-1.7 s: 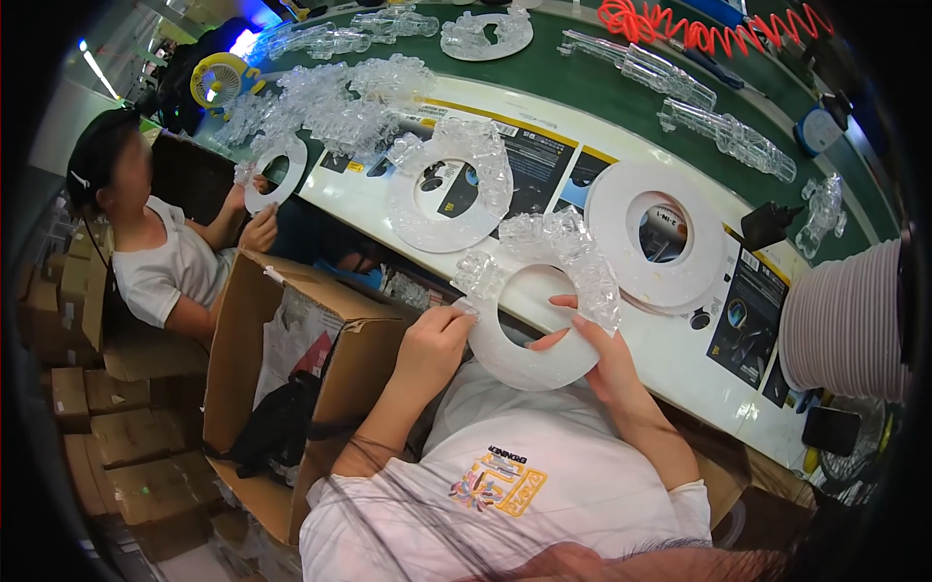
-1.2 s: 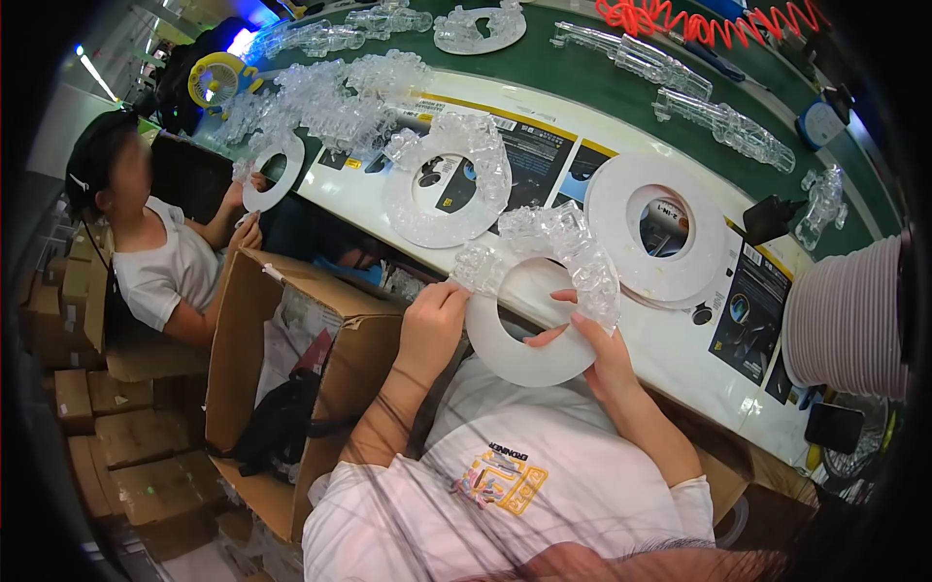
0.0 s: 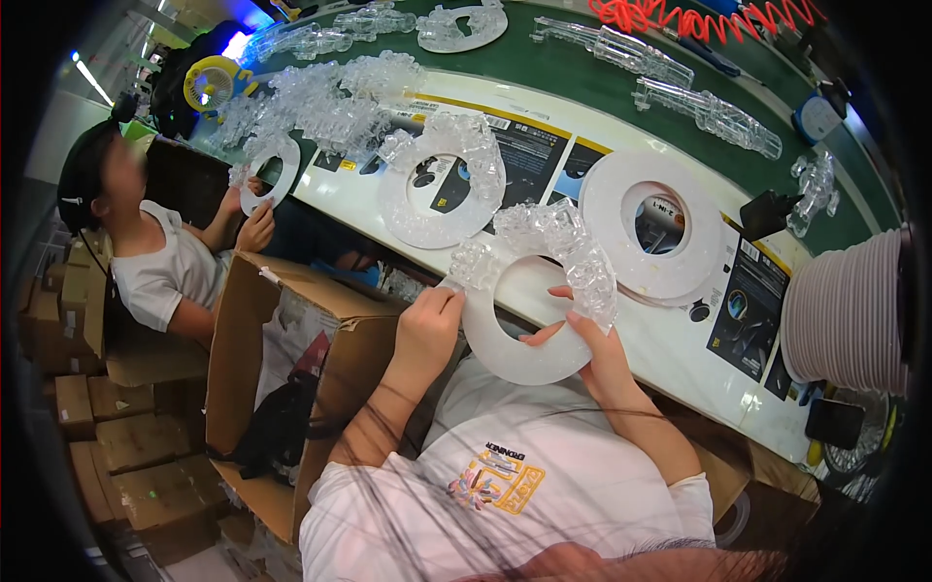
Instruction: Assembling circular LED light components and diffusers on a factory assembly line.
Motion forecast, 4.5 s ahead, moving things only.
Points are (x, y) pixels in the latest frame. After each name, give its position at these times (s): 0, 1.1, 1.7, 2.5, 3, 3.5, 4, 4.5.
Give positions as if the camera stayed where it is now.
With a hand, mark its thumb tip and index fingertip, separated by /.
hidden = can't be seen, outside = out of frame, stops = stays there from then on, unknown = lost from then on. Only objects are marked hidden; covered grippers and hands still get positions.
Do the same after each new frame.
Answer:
white ring with clear plastic figures: (533, 295) (528, 290) (531, 285) (538, 281) (538, 274) (592, 230) (549, 151) (495, 158)
clear plastic robot-shaped figure: (813, 192) (813, 192) (813, 192) (813, 192) (813, 192) (813, 192) (813, 192) (798, 156)
left hand: (454, 311)/(462, 298) (452, 319)/(454, 314) (425, 325)/(427, 324) (427, 322)/(434, 321) (433, 301)/(433, 293) (474, 238)/(502, 217) (446, 178)/(468, 152) (402, 188)/(424, 167)
right hand: (574, 312)/(553, 292) (560, 316)/(548, 288) (558, 313)/(547, 285) (608, 311)/(570, 270) (605, 302)/(567, 261) (671, 281)/(621, 231) (813, 209)/(807, 189) (773, 173)/(796, 187)

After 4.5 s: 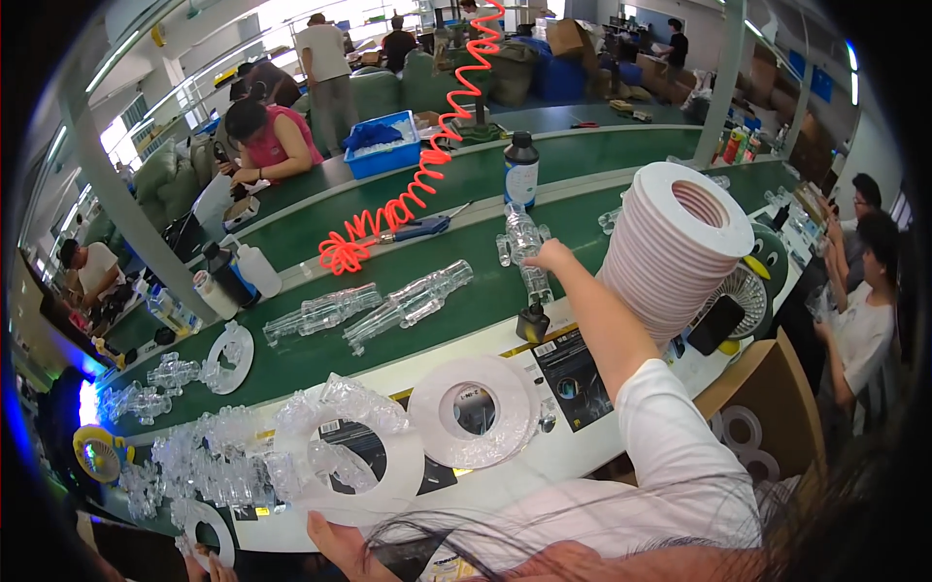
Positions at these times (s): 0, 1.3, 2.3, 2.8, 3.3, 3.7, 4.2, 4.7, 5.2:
white ring with clear plastic figures: (347, 454) (350, 440) (345, 438) (353, 414) (395, 401) (414, 303) (487, 254) (479, 268) (465, 269)
clear plastic robot-shaped figure: (524, 247) (570, 220) (557, 227) stops
left hand: (312, 515)/(311, 488) (326, 503)/(322, 482) (317, 505)/(316, 479) (329, 473)/(332, 453) (365, 451)/(377, 441) (372, 437)/(378, 413) (376, 469)/(379, 451) stops
right hand: (524, 261)/(548, 246) (557, 214)/(552, 219) (542, 220)/(541, 220) (457, 226)/(448, 214) (452, 457)/(421, 431) (452, 358)/(442, 343) (492, 298)/(476, 270) (475, 309)/(470, 286) (457, 298)/(454, 292)

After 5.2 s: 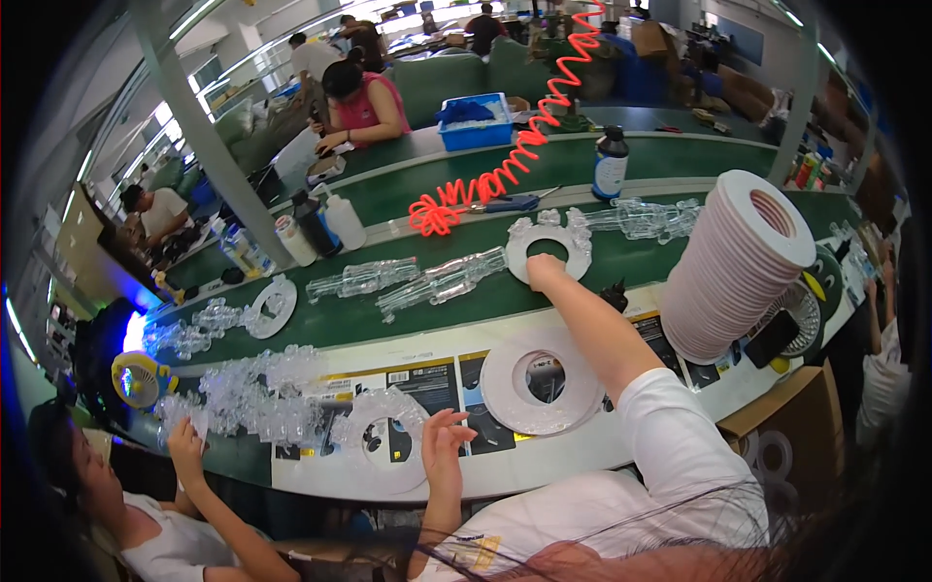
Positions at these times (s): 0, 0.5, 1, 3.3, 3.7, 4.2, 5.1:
white ring with clear plastic figures: (548, 249) (525, 258) (509, 279) stops
white ring with clear plastic figures: (178, 422) (178, 422) (178, 422) (178, 422) (178, 422) (178, 422) (321, 439)
left hand: (442, 428)/(449, 411) (498, 433)/(505, 420) (443, 455)/(426, 449) (438, 452)/(414, 447) (439, 452)/(415, 447) (440, 452)/(416, 446) (306, 475)/(310, 443)
right hand: (535, 276)/(533, 271) (513, 293)/(504, 269) (558, 368)/(560, 355) unknown

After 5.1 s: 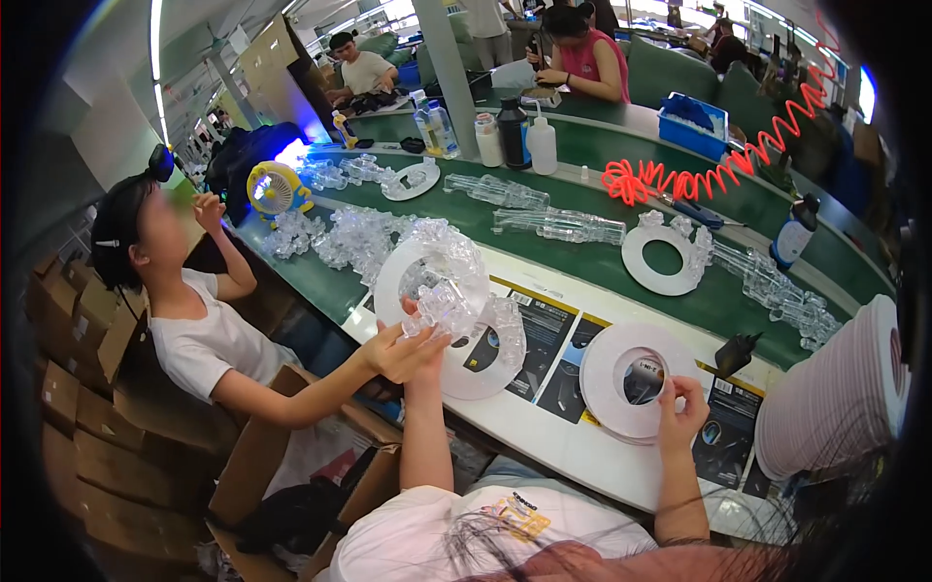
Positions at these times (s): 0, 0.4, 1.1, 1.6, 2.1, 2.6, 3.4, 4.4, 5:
white ring with clear plastic figures: (433, 284) (466, 289) (592, 347) (601, 359) (608, 356) (567, 330) (525, 354) (516, 355) (505, 344)
left hand: (383, 328)/(407, 305) (406, 322)/(431, 304) (502, 331)/(541, 317) (504, 342)/(549, 325) (516, 339)/(550, 325) (488, 383)/(516, 364) (565, 480)/(544, 426) (568, 481)/(543, 430) (555, 467)/(532, 418)
right hand: (669, 383)/(671, 381) (656, 387)/(660, 385) (653, 381)/(692, 305) (656, 375)/(672, 317) (657, 373)/(672, 323) (664, 371)/(677, 312) (642, 409)/(681, 334) (636, 397)/(672, 325) (622, 399)/(662, 322)

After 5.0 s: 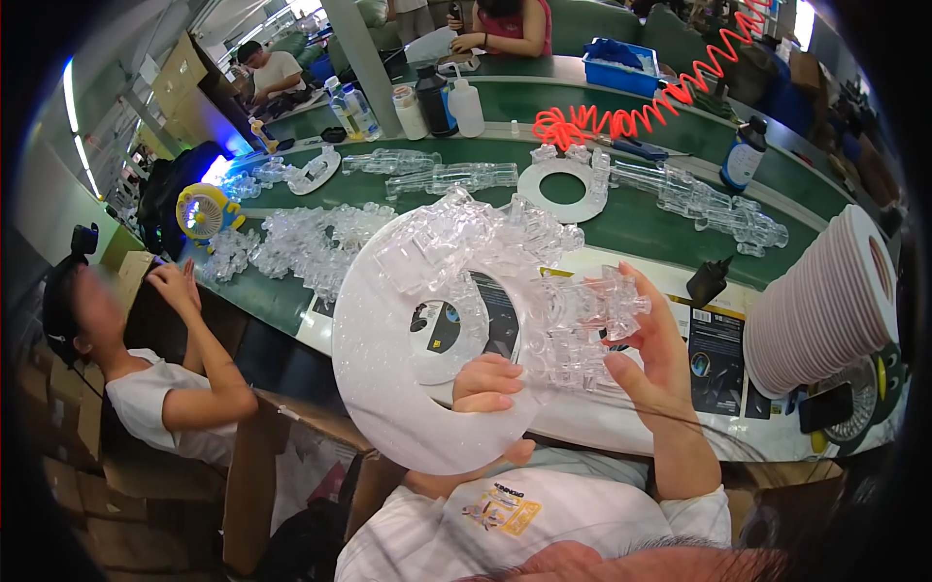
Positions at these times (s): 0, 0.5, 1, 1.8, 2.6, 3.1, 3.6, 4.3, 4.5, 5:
white ring with clear plastic figures: (454, 332) (455, 320) (456, 317) (538, 307) (563, 319) (571, 319) (571, 357) (567, 370) stops
left hand: (546, 444)/(506, 401) (524, 441)/(491, 389) (519, 443)/(488, 389) (456, 332)/(503, 326) (479, 351)/(541, 323) (517, 389)/(514, 372) (516, 387)/(516, 363) stops
right hand: (599, 359)/(624, 267) (589, 378)/(622, 273) (587, 378)/(623, 271) (606, 367)/(622, 292) (625, 412)/(632, 363) (631, 405)/(635, 357) (634, 403)/(632, 351) (629, 418)/(629, 358) (630, 420)/(628, 363) (641, 412)/(641, 359)

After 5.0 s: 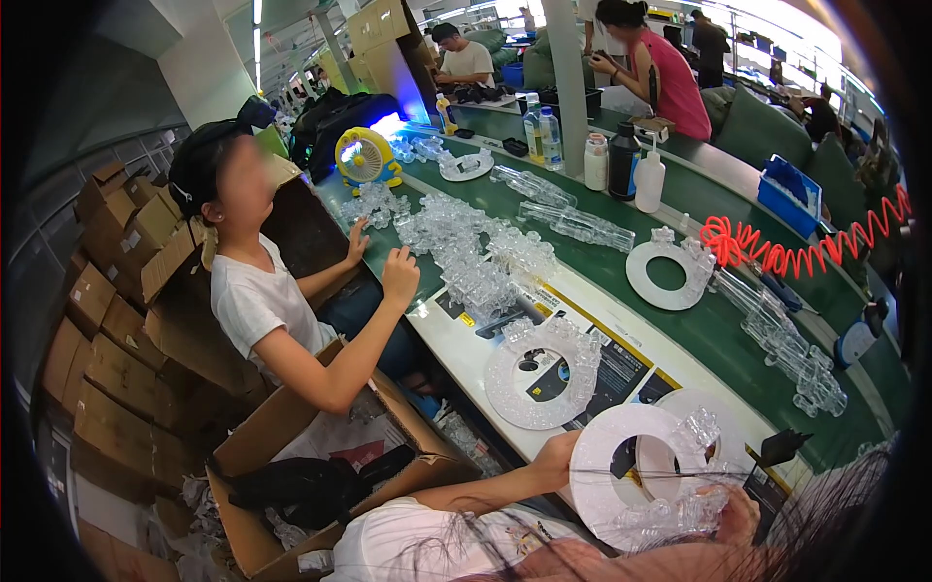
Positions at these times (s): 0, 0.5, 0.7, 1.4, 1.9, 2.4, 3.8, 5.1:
white ring with clear plastic figures: (647, 473) (643, 472) (642, 474) (601, 472) (854, 330) (862, 397) (843, 431) (856, 433)
left hand: (596, 462)/(606, 441) (594, 461)/(603, 439) (591, 464)/(600, 443) (487, 338)/(491, 345) (568, 444)/(572, 454) (580, 439)/(585, 455) (557, 440)/(560, 449) (576, 429)/(572, 443)
right hand: (689, 531)/(713, 489) (680, 530)/(699, 495) (674, 536)/(696, 495) (638, 534)/(667, 485) (882, 369)/(883, 349) (880, 373)/(878, 388) (844, 409)/(856, 424) (753, 452)/(761, 446)

